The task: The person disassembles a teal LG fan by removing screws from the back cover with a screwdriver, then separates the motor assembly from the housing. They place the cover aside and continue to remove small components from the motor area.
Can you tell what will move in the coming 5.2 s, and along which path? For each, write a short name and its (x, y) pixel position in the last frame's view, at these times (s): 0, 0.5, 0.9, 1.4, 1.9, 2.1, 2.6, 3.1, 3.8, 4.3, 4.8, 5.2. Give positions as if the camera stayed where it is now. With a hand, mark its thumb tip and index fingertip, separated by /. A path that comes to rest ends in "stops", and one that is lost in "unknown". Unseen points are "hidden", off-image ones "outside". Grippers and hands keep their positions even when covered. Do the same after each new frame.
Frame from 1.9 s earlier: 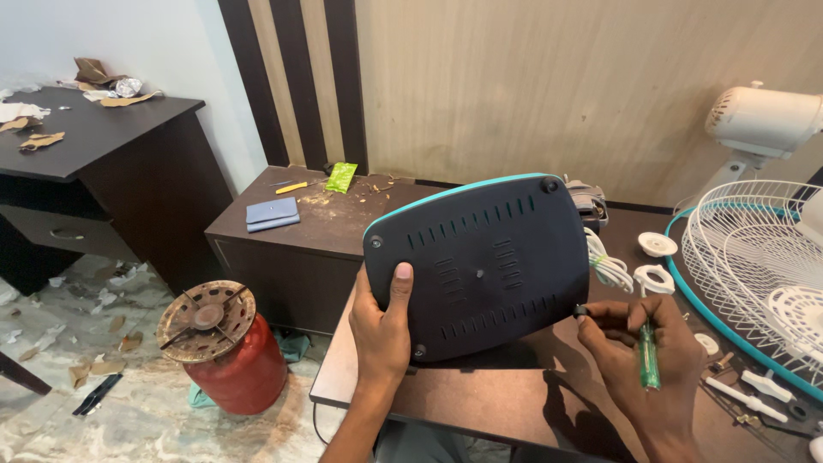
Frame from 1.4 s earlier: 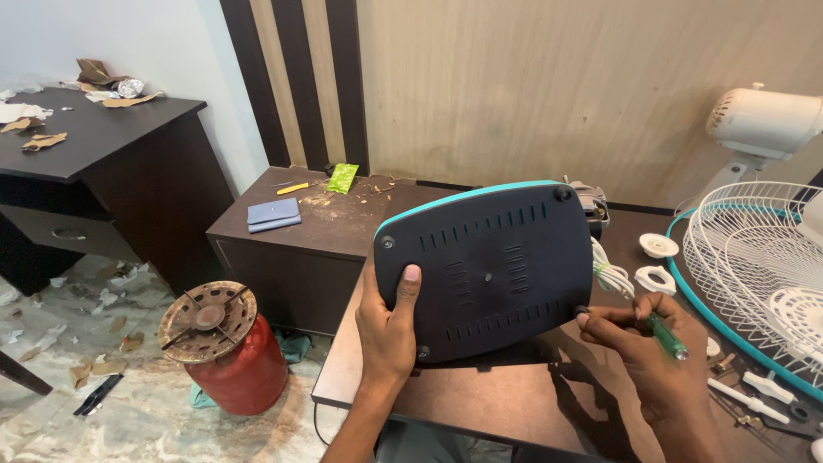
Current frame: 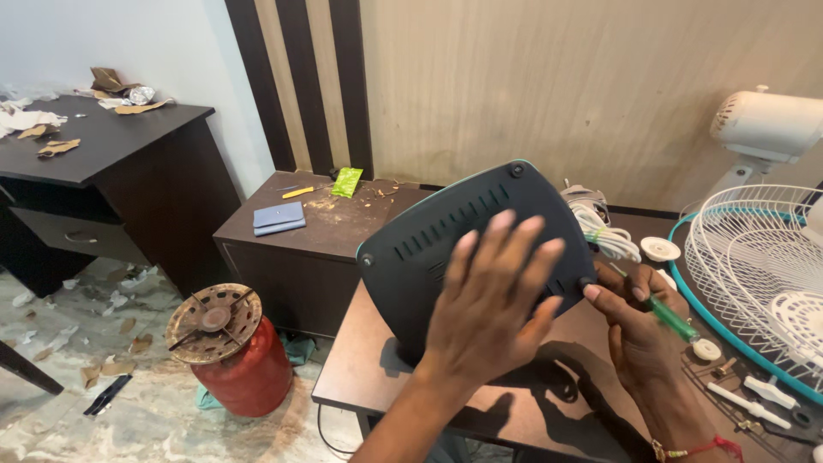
black and teal fan base: (471, 257) (493, 290) (472, 283) (480, 290) (484, 288) stops
green-handled screwdriver: (661, 310) (671, 312) (652, 284) (648, 237) (640, 243) (642, 248) (644, 250) (678, 253) (636, 270) (643, 255) (631, 252) (623, 232)
black rubber foot with screw: (585, 283) (605, 273) (581, 245) (564, 211) (561, 204) (563, 206) stops
left hand: (557, 299)/(552, 240) (602, 284)/(554, 207) (568, 261)/(500, 210) (555, 231)/(515, 163) (554, 234)/(509, 168) (555, 235)/(511, 172) (557, 230)/(512, 175) (556, 222)/(514, 173) (560, 225)/(517, 172) stops
right hand: (598, 301)/(637, 300) (612, 287)/(650, 294) (590, 255)/(627, 260) (580, 214)/(618, 217) (573, 211)/(612, 221) (576, 212)/(612, 225) (578, 216)/(613, 226) (620, 213)/(648, 211) (586, 236)/(590, 210) (595, 227)/(641, 237) (583, 227)/(641, 234) (587, 211)/(632, 201)

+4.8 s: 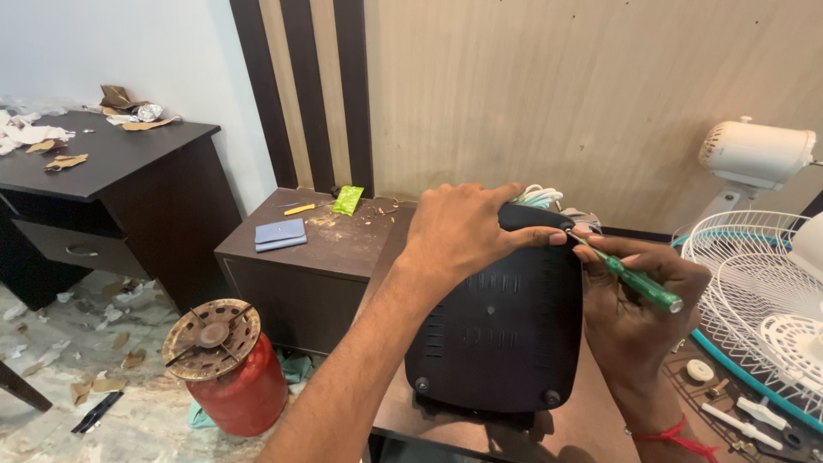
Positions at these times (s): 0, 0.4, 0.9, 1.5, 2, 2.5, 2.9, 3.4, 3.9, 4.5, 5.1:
green-handled screwdriver: (629, 275) (621, 256) (625, 265) (611, 257) (617, 249) (630, 247) (624, 245) (626, 248) (619, 250) stops
right hand: (583, 250)/(638, 258) (587, 235)/(630, 227) (582, 243)/(656, 258) (586, 257)/(613, 230) (596, 259)/(629, 228) (610, 243)/(642, 224) (602, 248)/(625, 235) (606, 253)/(665, 239) (601, 258)/(659, 236) (603, 252)/(665, 248) (608, 254)/(656, 244)

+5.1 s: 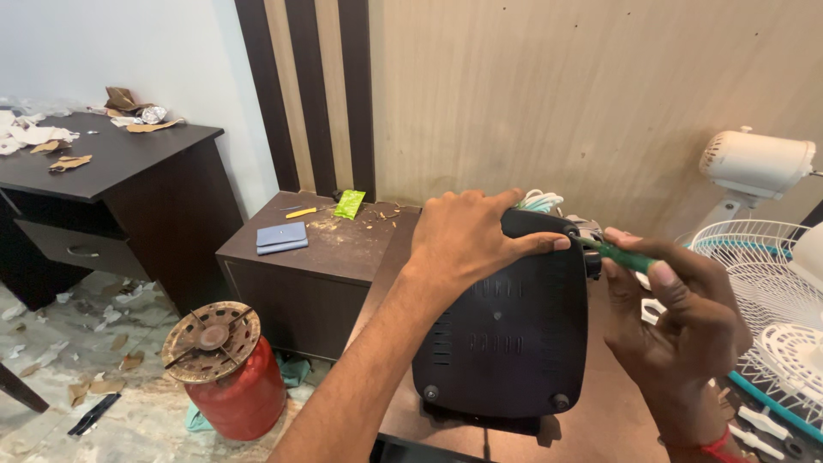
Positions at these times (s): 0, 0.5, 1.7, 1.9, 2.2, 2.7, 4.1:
green-handled screwdriver: (621, 255) (618, 259) (624, 247) (620, 252) (625, 250) (624, 245) (627, 237)
right hand: (610, 261)/(657, 252) (603, 261)/(651, 256) (614, 251)/(667, 251) (608, 260)/(661, 258) (617, 252)/(665, 255) stops

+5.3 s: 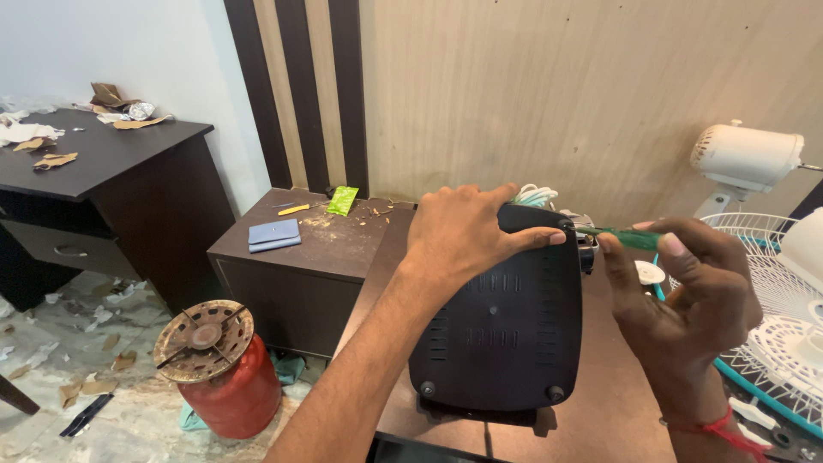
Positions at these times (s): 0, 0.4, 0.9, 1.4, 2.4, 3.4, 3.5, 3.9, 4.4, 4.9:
green-handled screwdriver: (625, 237) (611, 233) (619, 232) (611, 237) (606, 233) (618, 231) (618, 231) (607, 237) (611, 239) (583, 255)
left hand: (563, 250)/(513, 200) (562, 250)/(514, 199) (565, 250)/(516, 199) (566, 247)/(520, 196) (552, 234)/(510, 194) (549, 232)/(509, 190) (549, 231)/(510, 189) (552, 235)/(512, 191) (538, 266)/(516, 179) (473, 278)/(471, 203)
right hand: (607, 246)/(670, 241) (595, 238)/(642, 240) (610, 235)/(655, 226) (600, 228)/(632, 232) (596, 240)/(628, 232) (608, 234)/(661, 231) (625, 234)/(668, 230) (610, 229)/(627, 245) (601, 241)/(648, 252) (590, 265)/(650, 269)

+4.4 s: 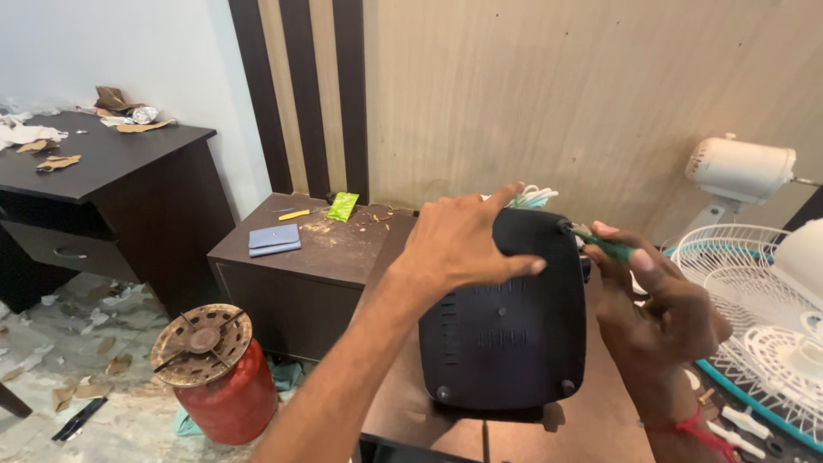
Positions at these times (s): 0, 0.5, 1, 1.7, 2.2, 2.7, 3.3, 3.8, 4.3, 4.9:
green-handled screwdriver: (607, 246) (580, 260) (474, 258) (470, 245) (448, 248) (500, 248) (640, 407) (649, 438) (653, 443) (644, 439)
left hand: (537, 271)/(516, 186) (474, 282)/(472, 209) (480, 283)/(478, 207) (478, 284)/(477, 208) (475, 280)/(476, 205) (484, 298)/(477, 209) (475, 329)/(466, 286) stops
right hand: (598, 247)/(642, 258) (587, 270)/(644, 275) (481, 270)/(520, 269) (473, 249)/(499, 247) (446, 255)/(459, 245) (496, 247)/(553, 237) (667, 412)/(627, 386) (666, 432)/(641, 416) outside/(680, 443) (645, 461)/(667, 443)

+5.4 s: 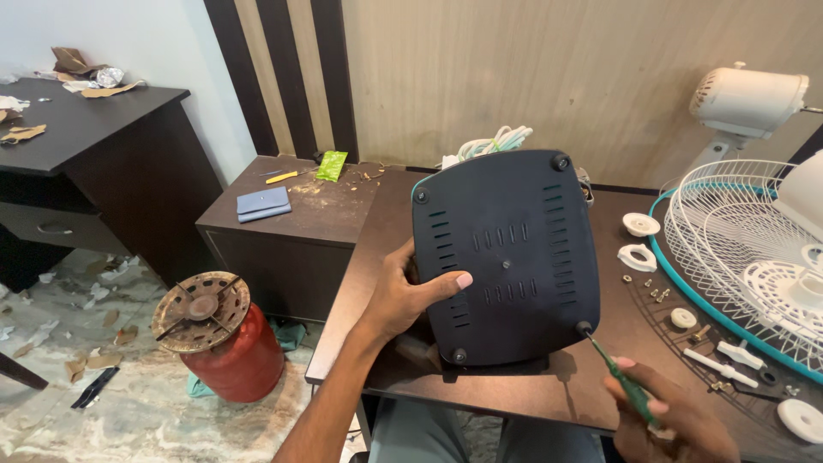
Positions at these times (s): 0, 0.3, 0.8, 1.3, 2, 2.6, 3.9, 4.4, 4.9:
black and teal fan base: (505, 262) (508, 262) (511, 263) (514, 261) (515, 263) (510, 262) (510, 262) (511, 272) (422, 258)
green-handled screwdriver: (625, 382) (611, 361) (630, 372) (585, 369) (493, 387) (474, 374) (660, 336) (670, 339) (681, 341)
black rubber foot with screw: (561, 162) (567, 165) (572, 169) (574, 163) (574, 165) (566, 161) (565, 163) (578, 179) (482, 170)
left hand: (465, 283)/(460, 244) (467, 280)/(462, 241) (467, 281)/(464, 237) (473, 281)/(464, 232) (475, 282)/(469, 245) (471, 277)/(464, 243) (469, 280)/(466, 259) (468, 296)/(460, 244) (375, 259)/(387, 245)
right hand: (628, 405)/(648, 384) (610, 396)/(621, 372) (621, 391)/(628, 377) (591, 424)/(591, 414) (496, 416)/(499, 405) (473, 407)/(474, 380) (650, 342)/(666, 325) (604, 260)/(604, 246) (532, 230)/(548, 212)

